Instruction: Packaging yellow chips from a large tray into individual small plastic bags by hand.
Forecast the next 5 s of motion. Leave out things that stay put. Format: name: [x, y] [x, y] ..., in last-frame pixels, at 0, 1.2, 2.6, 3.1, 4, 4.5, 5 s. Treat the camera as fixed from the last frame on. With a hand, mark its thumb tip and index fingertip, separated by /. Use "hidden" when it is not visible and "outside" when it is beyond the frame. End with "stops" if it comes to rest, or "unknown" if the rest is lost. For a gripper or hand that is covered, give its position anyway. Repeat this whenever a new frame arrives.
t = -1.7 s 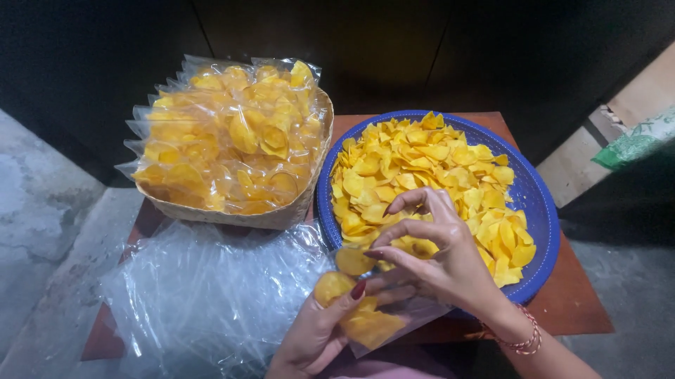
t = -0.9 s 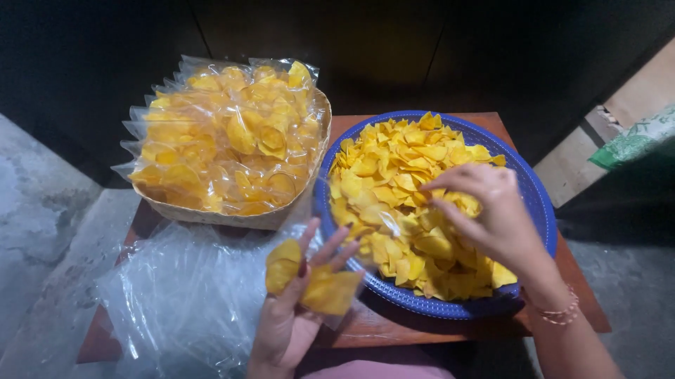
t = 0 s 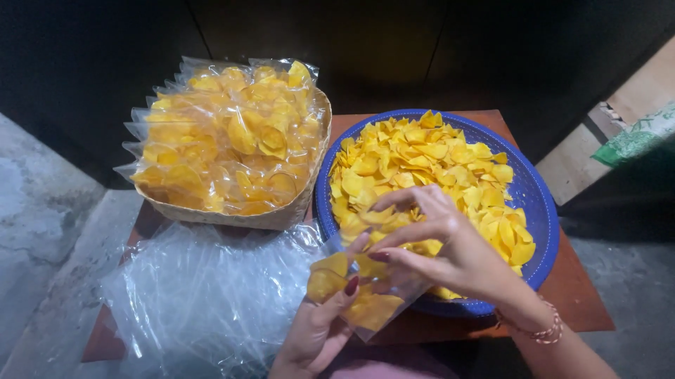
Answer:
clear plastic bag of chips: [369, 276] [388, 281] [202, 144] [175, 176] [179, 181] stops
small clear plastic bag: hidden hidden hidden hidden [273, 287] [285, 285] [269, 271]
left hand: [359, 282]/[366, 235] [359, 271]/[382, 252] [249, 286]/[258, 253] [94, 312]/[99, 287] [277, 294]/[264, 268] [249, 282]/[250, 254] [175, 259]/[192, 238]
right hand: [381, 260]/[371, 253] [421, 268]/[394, 253] [210, 177]/[200, 123] [154, 202]/[148, 187] [304, 271]/[283, 247] [310, 240]/[315, 238] [317, 238]/[315, 228]

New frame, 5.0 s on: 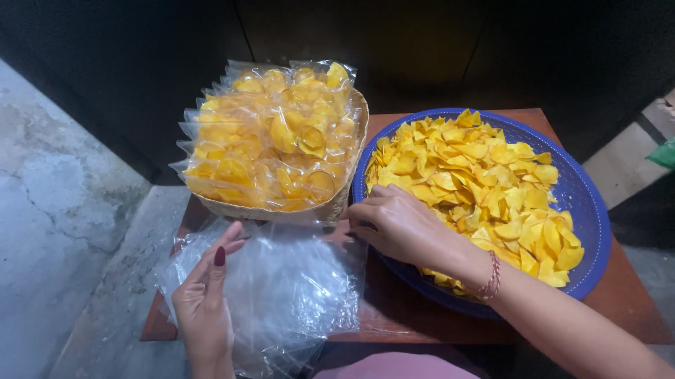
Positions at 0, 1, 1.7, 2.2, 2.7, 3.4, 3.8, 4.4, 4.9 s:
small clear plastic bag: [304, 263] [388, 252] [390, 244] [389, 237] [365, 257] [380, 222] [393, 287] [409, 300] [386, 273]
left hand: [222, 247]/[235, 229] [383, 274]/[387, 236] [377, 287]/[380, 252] [377, 270]/[346, 216] [332, 268]/[299, 212] [399, 289]/[394, 226] [367, 299]/[327, 230] [371, 276]/[390, 262] [350, 260]/[363, 234]
right hand: [351, 232]/[348, 223] [389, 268]/[393, 228] [407, 283]/[396, 242] [415, 285]/[391, 256] outside/[359, 359] [398, 275]/[389, 242] [434, 313]/[398, 286] [443, 262]/[410, 266] [509, 211]/[509, 195]

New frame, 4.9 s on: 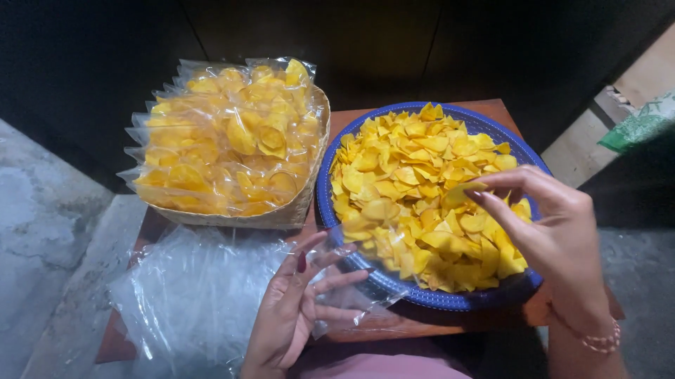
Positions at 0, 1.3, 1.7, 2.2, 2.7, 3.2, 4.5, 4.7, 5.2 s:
small clear plastic bag: [353, 272] [364, 253] [365, 250] [387, 173] [388, 163] [374, 160] [389, 180] [376, 166] [369, 158]
pale yellow chip: [462, 194] [337, 301] [338, 302] [361, 239] [368, 213] [360, 213] [383, 221] [372, 211] [359, 208]
left hand: [314, 262]/[328, 234] [297, 252]/[315, 222] [298, 251]/[317, 223] [303, 186]/[326, 151] [325, 172]/[337, 148] [334, 178]/[335, 150] [366, 184]/[355, 148] [359, 185]/[340, 150] [357, 188]/[338, 158]
right hand: [468, 202]/[468, 186] [417, 262]/[430, 190] [408, 226]/[394, 178] [443, 129]/[442, 125] [448, 158]/[429, 141] [441, 214]/[402, 157] [439, 143]/[429, 123] [451, 122]/[442, 106] [444, 177]/[431, 160]

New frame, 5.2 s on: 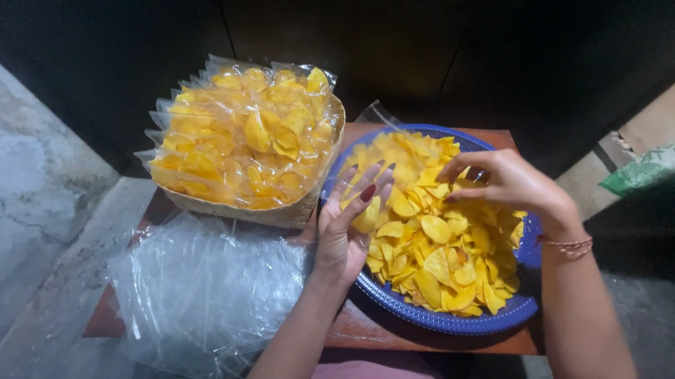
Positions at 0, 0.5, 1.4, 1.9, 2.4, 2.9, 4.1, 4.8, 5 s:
small clear plastic bag: [382, 168] [381, 157] [389, 161] [388, 161] [383, 169] [385, 164] [400, 169] [412, 190] [409, 170]
pale yellow chip: [366, 215] [367, 205] [379, 209] [373, 207] [368, 205] [379, 205] [388, 207] [404, 223] [398, 201]
yellow chip: hidden hidden hidden hidden hidden [460, 174] [446, 145] [402, 185] [397, 175]
left hand: [367, 195]/[351, 165] [358, 181]/[358, 162] [375, 185]/[375, 166] [351, 180]/[374, 165] [383, 199]/[371, 172] [378, 191]/[376, 177] [388, 195]/[391, 174] [402, 212]/[396, 179] [389, 198]/[383, 170]
right hand: [451, 197]/[439, 178] [461, 183]/[446, 169] [470, 194]/[450, 172] [469, 178]/[457, 161] [470, 163]/[469, 159] [460, 180]/[459, 172] [464, 141]/[456, 134] [437, 180]/[419, 163] [464, 145]/[447, 130]

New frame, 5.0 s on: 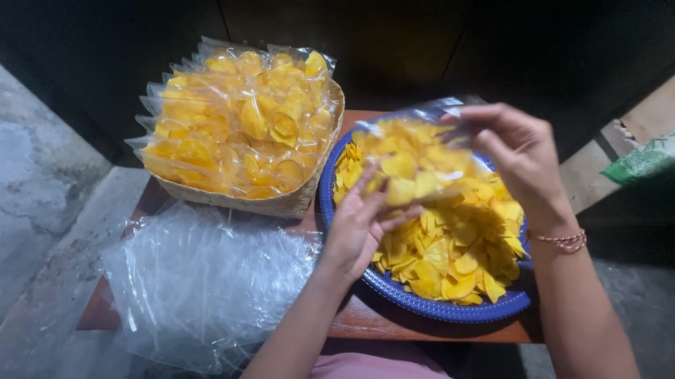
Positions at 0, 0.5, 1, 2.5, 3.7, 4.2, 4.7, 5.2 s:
small clear plastic bag: [411, 160] [392, 135] [389, 135] [386, 149] [426, 174] [422, 196] [382, 152] [384, 156]
yellow chip: hidden hidden hidden hidden [473, 120] [407, 178] hidden hidden
left hand: [391, 189]/[385, 159] [368, 179]/[358, 155] [368, 181]/[357, 158] [369, 175]/[373, 164] [404, 192]/[407, 172] [413, 203]/[417, 188] [368, 173]/[373, 150] [366, 174]/[371, 148]
right hand: [469, 134]/[452, 117] [432, 219]/[428, 186] [419, 193]/[409, 179] [457, 170]/[439, 154] [485, 130]/[488, 105] [420, 176]/[409, 163] [442, 189]/[430, 167] [451, 245]/[439, 229]

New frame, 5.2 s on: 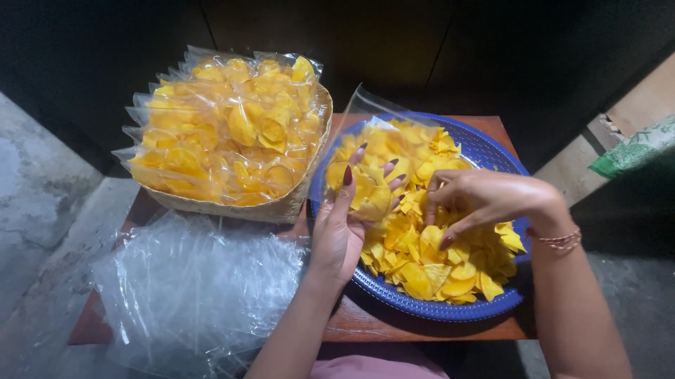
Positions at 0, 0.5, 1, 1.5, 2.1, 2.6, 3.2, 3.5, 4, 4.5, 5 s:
small clear plastic bag: [371, 160] [396, 173] [410, 203] [367, 161] [399, 183] [412, 195] [360, 164] [370, 171] [405, 189] [403, 196] [350, 168]
oval yellow chip: [432, 242] [469, 118] [379, 193] hidden hidden hidden hidden hidden hidden hidden hidden
yellow chip: hidden hidden hidden hidden [442, 134] [411, 157] hidden hidden hidden hidden hidden
left hand: [354, 178]/[359, 152] [373, 185]/[378, 167] [395, 201]/[402, 196] [345, 178]/[358, 154] [389, 197]/[395, 174] [400, 208]/[391, 180] [340, 175]/[350, 145] [355, 184]/[361, 161] [389, 197]/[377, 179] [390, 195]/[391, 174] [323, 174]/[334, 146]
right hand: [443, 245]/[431, 230] [486, 122]/[493, 115] [415, 174]/[406, 167] [415, 196]/[399, 167] [456, 139]/[450, 133] [424, 160]/[422, 152] [413, 189]/[406, 173] [446, 157]/[448, 155] [427, 175]/[425, 166] [422, 191]/[407, 179] [405, 205]/[396, 177]

